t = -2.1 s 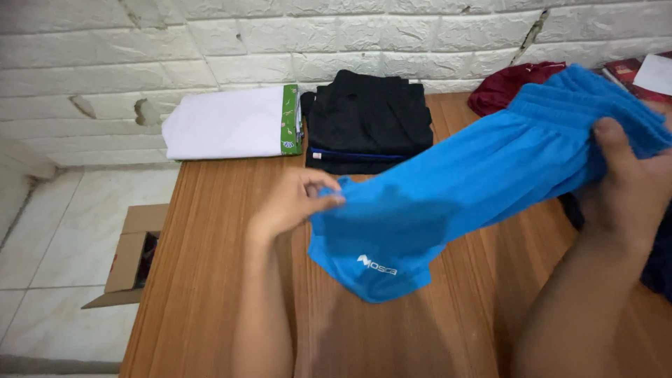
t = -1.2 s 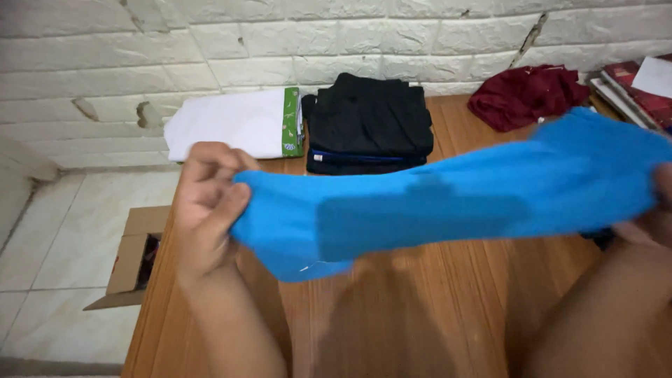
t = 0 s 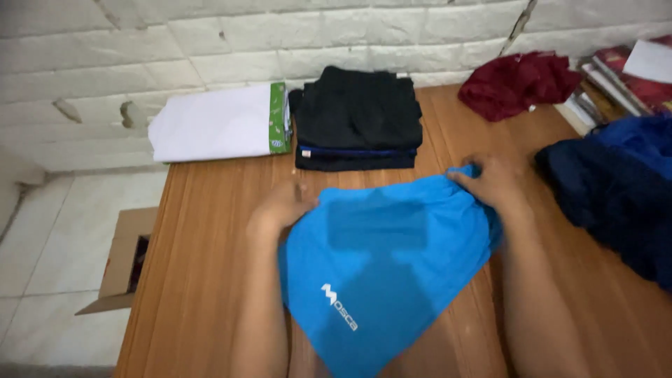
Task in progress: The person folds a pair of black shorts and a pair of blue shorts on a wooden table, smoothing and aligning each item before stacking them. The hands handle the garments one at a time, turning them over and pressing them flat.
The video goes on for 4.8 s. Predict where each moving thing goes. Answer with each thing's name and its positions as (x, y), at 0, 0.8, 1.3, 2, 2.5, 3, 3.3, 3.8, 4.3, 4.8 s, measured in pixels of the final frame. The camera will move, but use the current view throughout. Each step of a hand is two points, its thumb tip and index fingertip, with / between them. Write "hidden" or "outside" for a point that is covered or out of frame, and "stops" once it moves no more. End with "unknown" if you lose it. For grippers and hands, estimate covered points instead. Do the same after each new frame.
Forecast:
bright light-blue shorts with white logo: (386, 257) (402, 247) (404, 247) (409, 257) (404, 244) (408, 259) (422, 257) (430, 249) (424, 238) (423, 241)
left hand: (320, 209)/(306, 196) (347, 193)/(331, 176) (353, 190)/(351, 182) (362, 218)/(367, 216) (335, 247)/(347, 235) (325, 297)/(341, 303) (347, 334)/(358, 321) (385, 259)/(373, 229) (378, 248)/(367, 218) (378, 252)/(366, 209)
right hand: (451, 171)/(462, 165) (478, 155)/(484, 155) (462, 155)/(467, 152) (407, 190)/(411, 192) (388, 194)/(393, 192) (401, 283)/(409, 279) (424, 369)/(423, 345) (464, 286)/(449, 271) (452, 280)/(443, 255) (466, 278)/(473, 251)

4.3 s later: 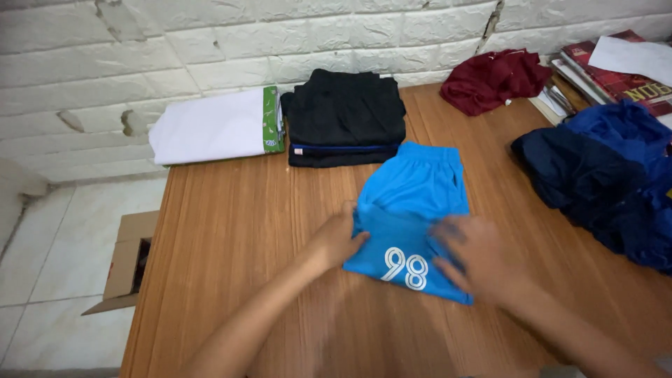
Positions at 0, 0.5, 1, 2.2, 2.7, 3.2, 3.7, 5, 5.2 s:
bright light-blue shorts with white logo: (412, 223) (410, 224) (409, 231) (391, 232) (397, 238) (397, 236) (357, 199) (376, 225) (373, 225)
left hand: (369, 232)/(358, 207) (369, 236)/(357, 198) (359, 257)/(354, 217) (352, 194)/(345, 207) (381, 200)/(369, 187) (419, 212)/(397, 218) (311, 159)/(340, 171) (354, 209)/(352, 191) (351, 200)/(357, 189)
right hand: (440, 260)/(430, 238) (452, 257)/(457, 233) (449, 275)/(453, 264) (443, 198)/(443, 187) (416, 218)/(427, 212) (407, 210)/(419, 218) (356, 158)/(346, 152) (400, 181)/(407, 171) (374, 208)/(369, 190)

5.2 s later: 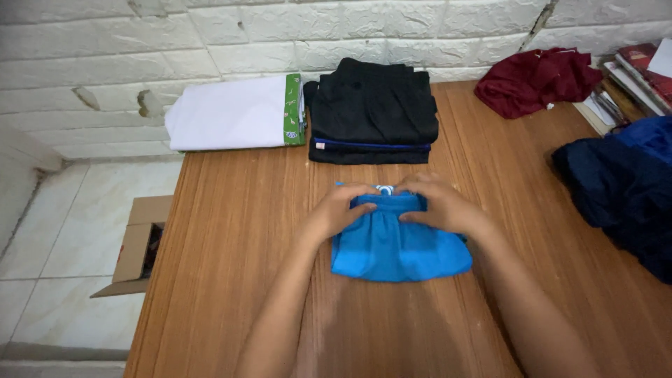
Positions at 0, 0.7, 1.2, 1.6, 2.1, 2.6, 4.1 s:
bright light-blue shorts with white logo: (399, 237) (401, 230) (403, 231) (390, 158) (377, 101) (379, 94) (379, 94)
dark navy shorts: (620, 200) (620, 200) (620, 200) (620, 200) (620, 200) (620, 200) (504, 166)
left hand: (375, 206)/(381, 195) (369, 194)/(368, 171) (383, 205)/(357, 203) (365, 130)/(334, 114) (369, 84)/(360, 56) (395, 137)/(392, 131) (399, 204)/(402, 211)
right hand: (399, 217)/(395, 197) (399, 192)/(399, 180) (409, 211)/(432, 204) (416, 135)/(437, 112) (383, 80)/(393, 59) (464, 116)/(479, 102) (454, 192)/(448, 184)

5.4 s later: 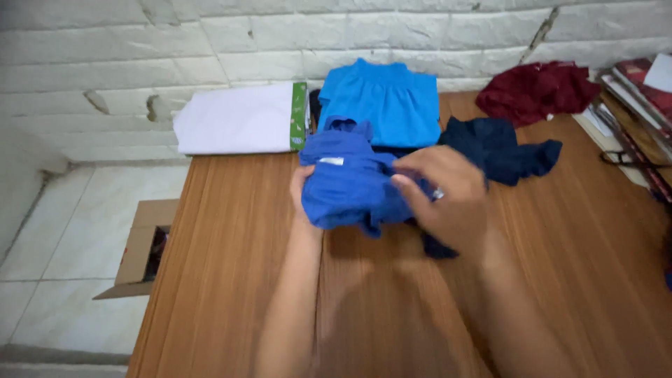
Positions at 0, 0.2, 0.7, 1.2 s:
royal blue shorts: (357, 184) (357, 172) (385, 202) (386, 214)
left hand: (338, 177)/(349, 158) (328, 194)/(339, 160) (363, 180)/(353, 174) (389, 197)/(370, 205)
right hand: (384, 188)/(396, 181) (398, 205)/(393, 175) (430, 180)/(415, 176) (406, 175)/(429, 170)

